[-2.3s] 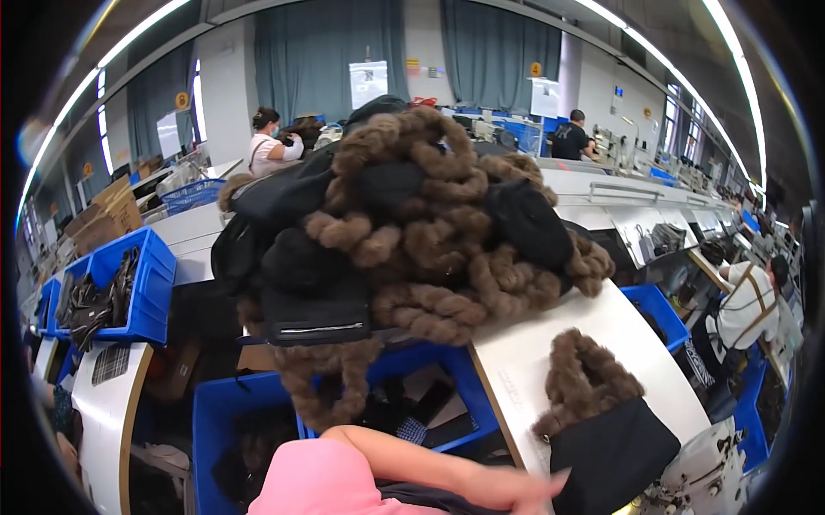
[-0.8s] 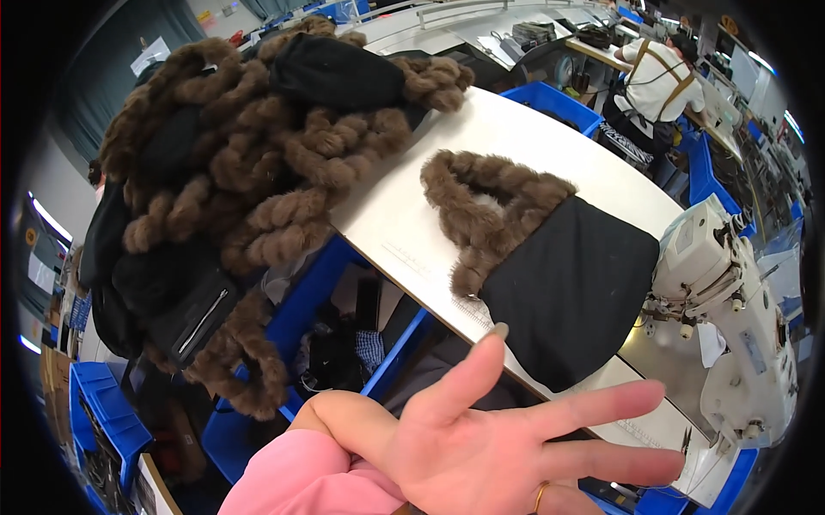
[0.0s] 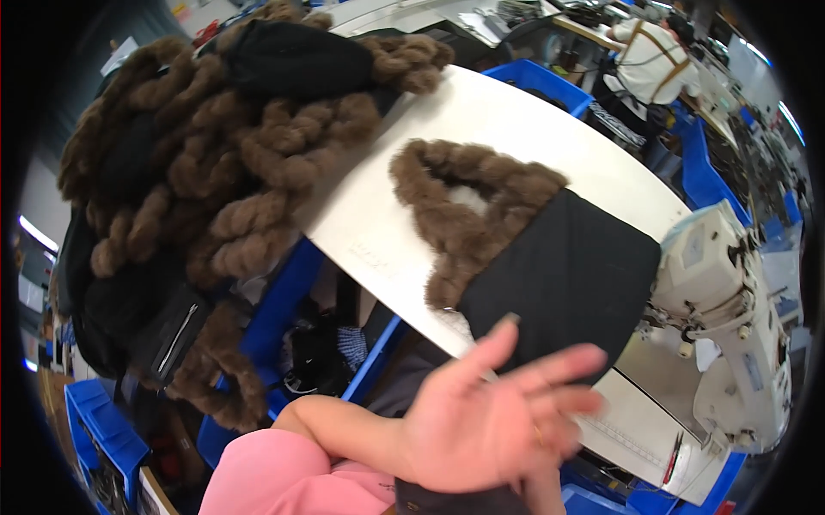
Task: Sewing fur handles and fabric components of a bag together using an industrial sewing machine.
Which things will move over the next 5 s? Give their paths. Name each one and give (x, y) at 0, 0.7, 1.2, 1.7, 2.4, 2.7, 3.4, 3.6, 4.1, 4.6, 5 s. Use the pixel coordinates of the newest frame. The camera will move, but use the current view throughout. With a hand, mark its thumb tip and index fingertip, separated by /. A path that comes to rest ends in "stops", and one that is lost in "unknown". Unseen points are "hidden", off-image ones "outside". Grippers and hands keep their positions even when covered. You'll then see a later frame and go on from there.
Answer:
black bag with brown fur handles: (535, 257) (535, 257) (535, 257) (535, 257) (535, 257) (535, 257) (535, 257) (527, 273) (547, 207) (470, 305) (467, 317)
left hand: (504, 330)/(602, 358) (470, 358)/(622, 418) (340, 367)/(525, 366) unknown

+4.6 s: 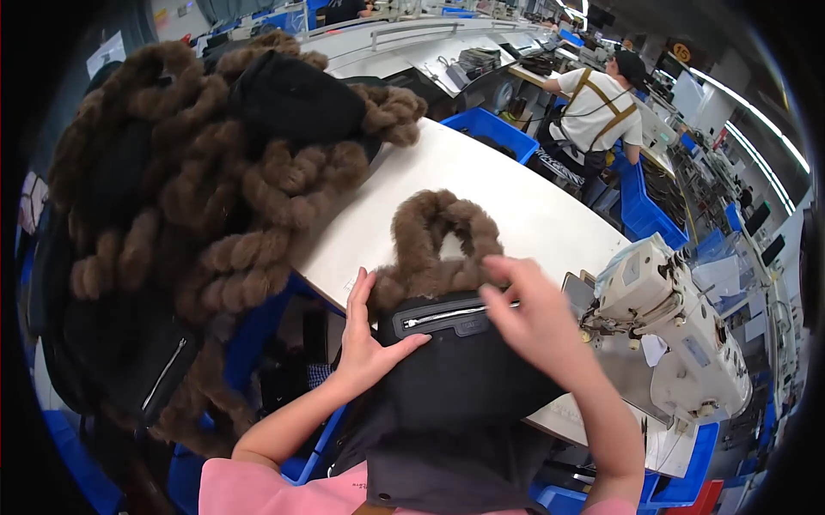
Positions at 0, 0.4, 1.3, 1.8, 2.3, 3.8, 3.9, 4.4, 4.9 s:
black bag with brown fur handles: (459, 332) (456, 343) (457, 348) (455, 339) (466, 320) (484, 340) (484, 341) (498, 334) (507, 349)
left hand: (421, 339)/(375, 275) (407, 368)/(403, 352) (408, 364)/(416, 384) (381, 359)/(391, 389) (381, 330)/(396, 352) (480, 333)/(456, 294) (480, 338)/(457, 298) (479, 301)/(484, 313) unknown
right hand: (492, 298)/(493, 268) (454, 330)/(455, 313) (480, 331)/(495, 322) (464, 488)/(454, 479) outside/(521, 512) (494, 420)/(516, 390) (495, 419)/(517, 389) (504, 407)/(523, 384) (512, 405)/(517, 386)

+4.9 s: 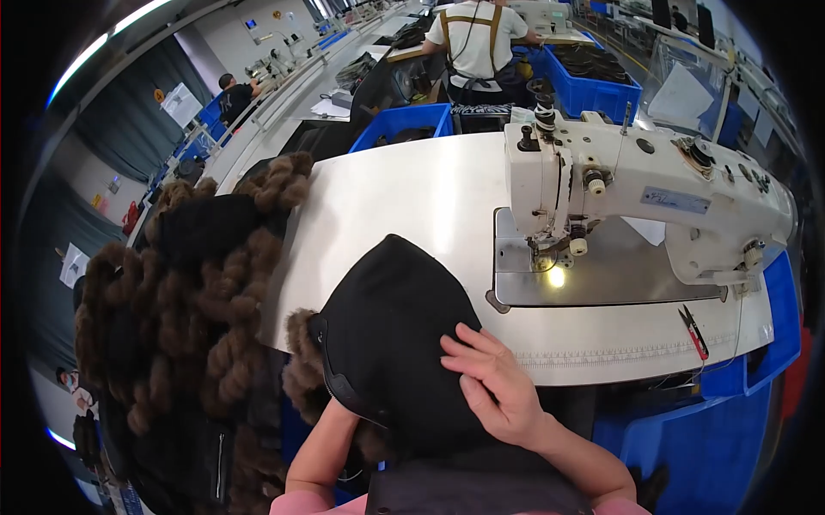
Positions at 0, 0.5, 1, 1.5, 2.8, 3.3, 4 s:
black bag with brown fur handles: (384, 337) (375, 346) (429, 370) (437, 360) (397, 396) (390, 421) (405, 416)
right hand: (464, 380)/(448, 361) (419, 422)/(403, 402) (496, 368)/(503, 331) (535, 346)/(535, 332) (482, 456)/(497, 458) (418, 473)/(438, 464) (439, 440)/(434, 418)

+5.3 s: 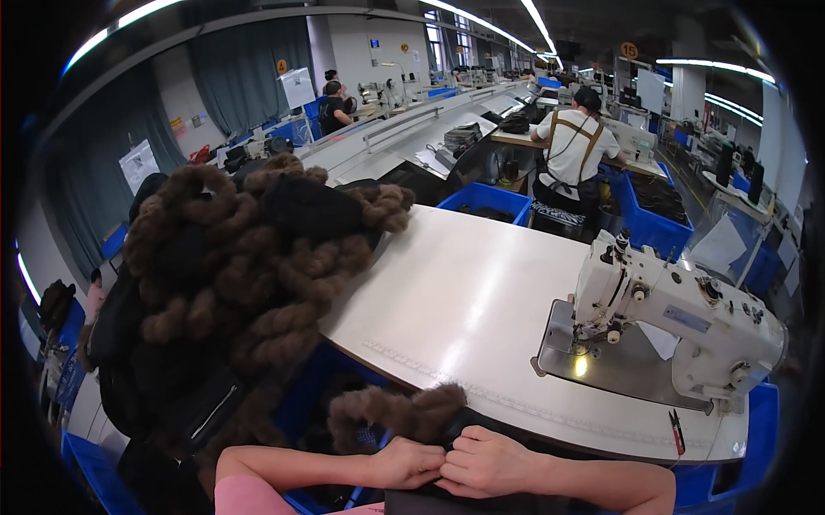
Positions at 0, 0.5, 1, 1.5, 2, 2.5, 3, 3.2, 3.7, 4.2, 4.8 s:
black bag with brown fur handles: (419, 425) (425, 438) (426, 428) (422, 425) (428, 432) (433, 431) (469, 317) (479, 326) (468, 327) (472, 340) (501, 373)
left hand: (439, 474)/(449, 466) (425, 459)/(433, 461) (430, 460)/(435, 459) (429, 444)/(428, 446) (426, 448)/(426, 450) (455, 412)/(453, 411) (512, 376)/(513, 364) (495, 376)/(497, 368) (480, 377)/(502, 350) (440, 396)/(479, 374) (467, 413)/(483, 368)
right hand: (442, 481)/(462, 474) (464, 488)/(465, 476) (451, 472)/(445, 459) (440, 476)/(446, 469) (455, 475)/(452, 456) (464, 420)/(462, 398) (506, 373)/(525, 368) (496, 375)/(510, 370) (468, 384)/(478, 377) (499, 383)/(510, 386) (534, 359)/(527, 369)

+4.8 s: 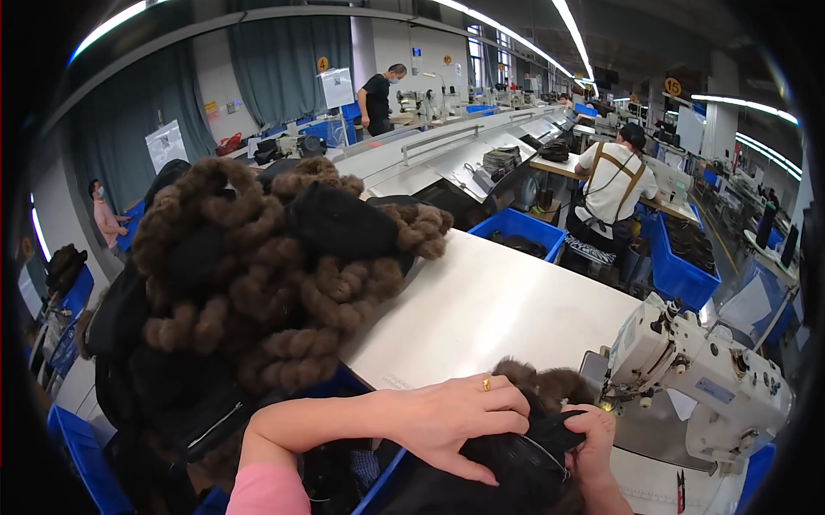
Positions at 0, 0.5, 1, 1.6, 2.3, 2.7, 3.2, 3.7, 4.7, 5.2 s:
black bag with brown fur handles: (531, 435) (499, 396) (489, 378) (504, 384) stops
left hand: (492, 474)/(517, 432) (485, 420)/(480, 412) (485, 421)/(473, 417) (485, 432)/(496, 412) (483, 438)/(489, 434) (468, 439)/(475, 436) (474, 435)/(485, 424) (480, 433)/(501, 415) (468, 431)/(479, 426) (470, 434)/(487, 425)
right hand: (565, 422)/(557, 431) (513, 426)/(540, 426) (496, 429)/(512, 420) (508, 451)/(520, 443) (507, 446)/(516, 436) (501, 439)/(507, 423) (502, 435)/(506, 424) (496, 443)/(505, 433) (492, 448)/(500, 444) (492, 447)/(503, 445)

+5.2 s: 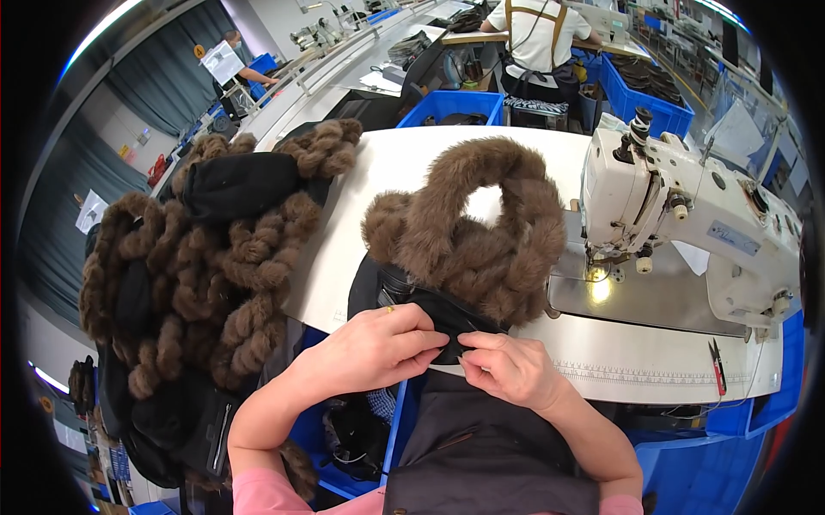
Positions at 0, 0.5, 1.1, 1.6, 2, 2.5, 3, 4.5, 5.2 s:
black bag with brown fur handles: (449, 277) (443, 280) (443, 281) (439, 278) (439, 275) (469, 248) (472, 249) (462, 255) (460, 248)
left hand: (432, 355)/(446, 339) (440, 364)/(443, 350) (441, 361)/(451, 347) (458, 353)/(454, 348) (452, 345)/(452, 343) (498, 323)/(498, 325) (500, 325)/(496, 324) (468, 344)/(480, 332) (461, 334)/(471, 318)
right hand: (470, 360)/(478, 357) (469, 344)/(474, 337) (471, 351)/(476, 345) (475, 350)/(482, 343) (468, 377)/(461, 352) (495, 363)/(497, 329) (501, 362)/(500, 328) (504, 336)/(493, 323) (496, 327)/(492, 315)

